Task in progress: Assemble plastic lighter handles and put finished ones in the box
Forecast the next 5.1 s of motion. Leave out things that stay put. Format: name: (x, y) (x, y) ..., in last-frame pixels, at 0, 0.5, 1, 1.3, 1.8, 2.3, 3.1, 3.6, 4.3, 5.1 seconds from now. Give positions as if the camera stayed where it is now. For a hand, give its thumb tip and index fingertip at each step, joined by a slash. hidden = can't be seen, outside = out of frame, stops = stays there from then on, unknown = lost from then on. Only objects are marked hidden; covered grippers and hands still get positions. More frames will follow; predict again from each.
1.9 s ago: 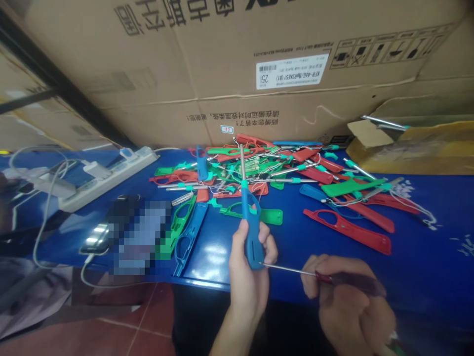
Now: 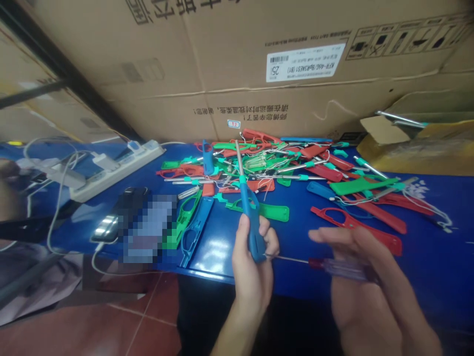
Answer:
screwdriver with translucent handle: (318, 264) (324, 260) (322, 259) (320, 258) (321, 255) (318, 258) (318, 257) (313, 255) (314, 255) (316, 257)
right hand: (341, 279)/(347, 238) (345, 261)/(359, 222) (330, 258)/(344, 243) (331, 261)/(345, 231) (342, 252)/(343, 229) (347, 268)/(338, 235) (338, 255)/(350, 229) (328, 258)/(336, 230) (330, 251)/(337, 233) (328, 250)/(347, 247)

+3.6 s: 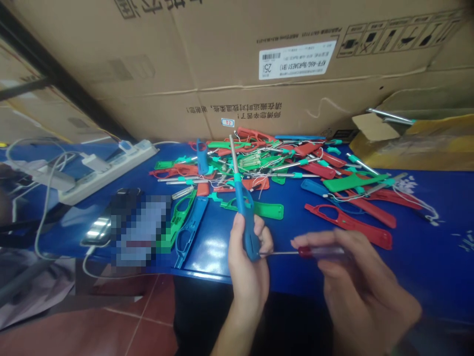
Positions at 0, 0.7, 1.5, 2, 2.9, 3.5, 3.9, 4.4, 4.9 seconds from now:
blue lighter with metal nozzle: (244, 206) (241, 206) (245, 206) (247, 205) (248, 206) (248, 207) (248, 206) (249, 206) (259, 206)
screwdriver with translucent handle: (306, 252) (307, 252) (309, 254) (309, 252) (305, 254) (307, 256) (305, 256) (304, 258) (318, 271)
left hand: (244, 213)/(256, 231) (241, 213)/(253, 232) (242, 214)/(256, 231) (245, 214)/(258, 229) (247, 211)/(260, 231) (247, 211)/(260, 233) (247, 211)/(260, 233) (248, 211)/(260, 233) (258, 210)/(265, 229)
right hand: (320, 255)/(327, 227) (323, 247)/(329, 230) (320, 247)/(338, 243) (318, 251)/(328, 232) (325, 255)/(320, 230) (320, 256)/(326, 252) (316, 260)/(326, 255) (307, 260)/(317, 259) (334, 295)/(320, 273)

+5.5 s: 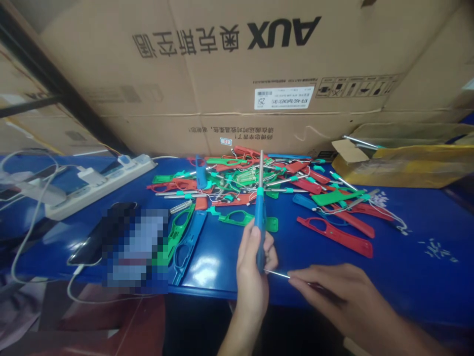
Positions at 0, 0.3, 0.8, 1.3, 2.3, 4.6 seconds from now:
blue lighter with metal nozzle: (260, 218) (261, 214) (265, 218) (328, 225) (341, 222) hidden
screwdriver with translucent handle: (305, 282) (301, 285) (329, 247) (329, 248) stops
left hand: (260, 223)/(264, 224) (261, 224)/(264, 222) (270, 237)/(278, 224) (364, 316)/(336, 232) (265, 233)/(269, 223) (274, 238)/(282, 233)
right hand: (298, 283)/(287, 285) (292, 288)/(283, 283) (320, 265)/(321, 238) (333, 258)/(324, 225) (336, 230)/(333, 239) (372, 108)/(356, 126)

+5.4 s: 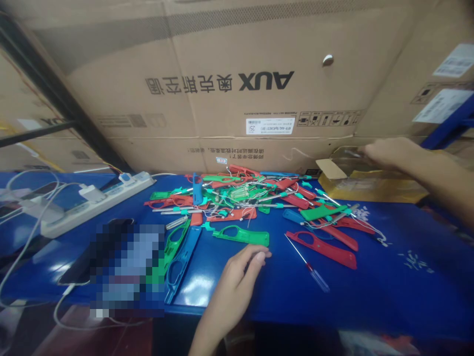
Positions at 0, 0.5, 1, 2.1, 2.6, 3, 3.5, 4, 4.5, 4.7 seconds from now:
green lighter handle half: (170, 251) (170, 251) (170, 251) (170, 251) (188, 234) (175, 239) (262, 283) (282, 261) stops
blue lighter handle half: (182, 261) (182, 261) (182, 261) (182, 261) (182, 261) (212, 226) stops
left hand: (264, 252)/(273, 251) (278, 271)/(281, 264) (204, 235)/(206, 223) (191, 266)/(193, 246) (196, 231)/(192, 215) (189, 228)/(176, 215) (246, 274)/(233, 243) (269, 273)/(274, 258) (222, 186)/(228, 188) (248, 194)/(249, 192)
right hand: (358, 135)/(356, 134) (359, 186)/(340, 179) (301, 281)/(295, 257) (300, 279)/(298, 246) (186, 316)/(182, 290) (184, 262)/(191, 240) (282, 281)/(276, 284) (288, 283)/(287, 260) (294, 278)/(286, 273) (293, 276)/(286, 276)

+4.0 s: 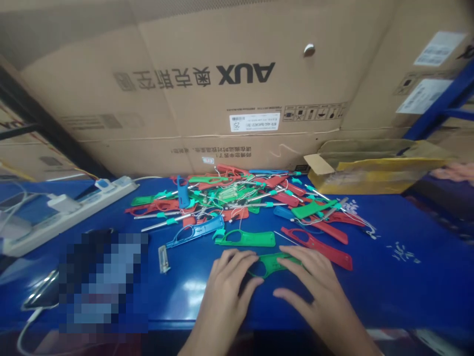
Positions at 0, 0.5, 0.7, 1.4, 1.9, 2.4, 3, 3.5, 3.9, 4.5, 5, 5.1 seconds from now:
metal nozzle tube with teal collar and wires: hidden hidden hidden hidden hidden hidden (243, 175) (243, 176) (240, 174) (250, 184) (257, 190) (257, 191)
left hand: (258, 277)/(263, 260) (200, 189)/(209, 191) (234, 195)/(235, 193) (243, 213)/(242, 196) (218, 189)/(222, 180) (262, 206)/(265, 206) (241, 183)/(249, 177) (248, 179)/(249, 177) (247, 178)/(245, 177) (256, 186)/(255, 182) (263, 195)/(262, 187) (263, 196)/(262, 187)
right hand: (277, 286)/(276, 262) (283, 281)/(276, 275) (282, 279)/(276, 279) (308, 252)/(303, 248) (291, 190)/(290, 194) (286, 200)/(284, 202) (295, 183)/(292, 183) (256, 221)/(248, 208) (266, 208)/(255, 210) (279, 196)/(275, 196) (279, 200)/(276, 199) (280, 200)/(276, 200)

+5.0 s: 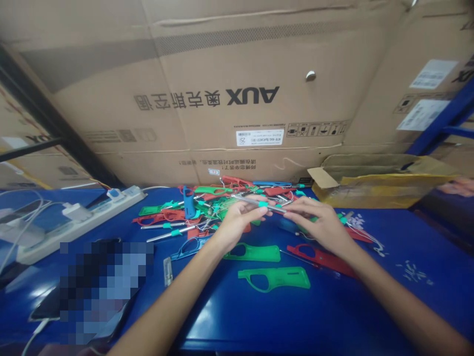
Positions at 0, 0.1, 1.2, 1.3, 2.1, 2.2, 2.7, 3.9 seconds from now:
metal nozzle tube with teal collar and wires: (263, 204) (263, 205) (250, 254) (254, 279) (229, 277) (232, 271) (233, 274) (232, 276)
left hand: (269, 209)/(268, 200) (269, 210)/(268, 201) (260, 265)/(265, 248) (256, 286)/(263, 276) (242, 283)/(256, 273) (239, 278)/(251, 266) (234, 279)/(245, 264) (243, 278)/(255, 272)
right hand: (285, 214)/(281, 212) (286, 214)/(281, 214) (303, 272)/(286, 268) (303, 288)/(290, 285) (290, 289)/(294, 256) (286, 284)/(288, 254) (278, 288)/(277, 283) (276, 284)/(281, 292)

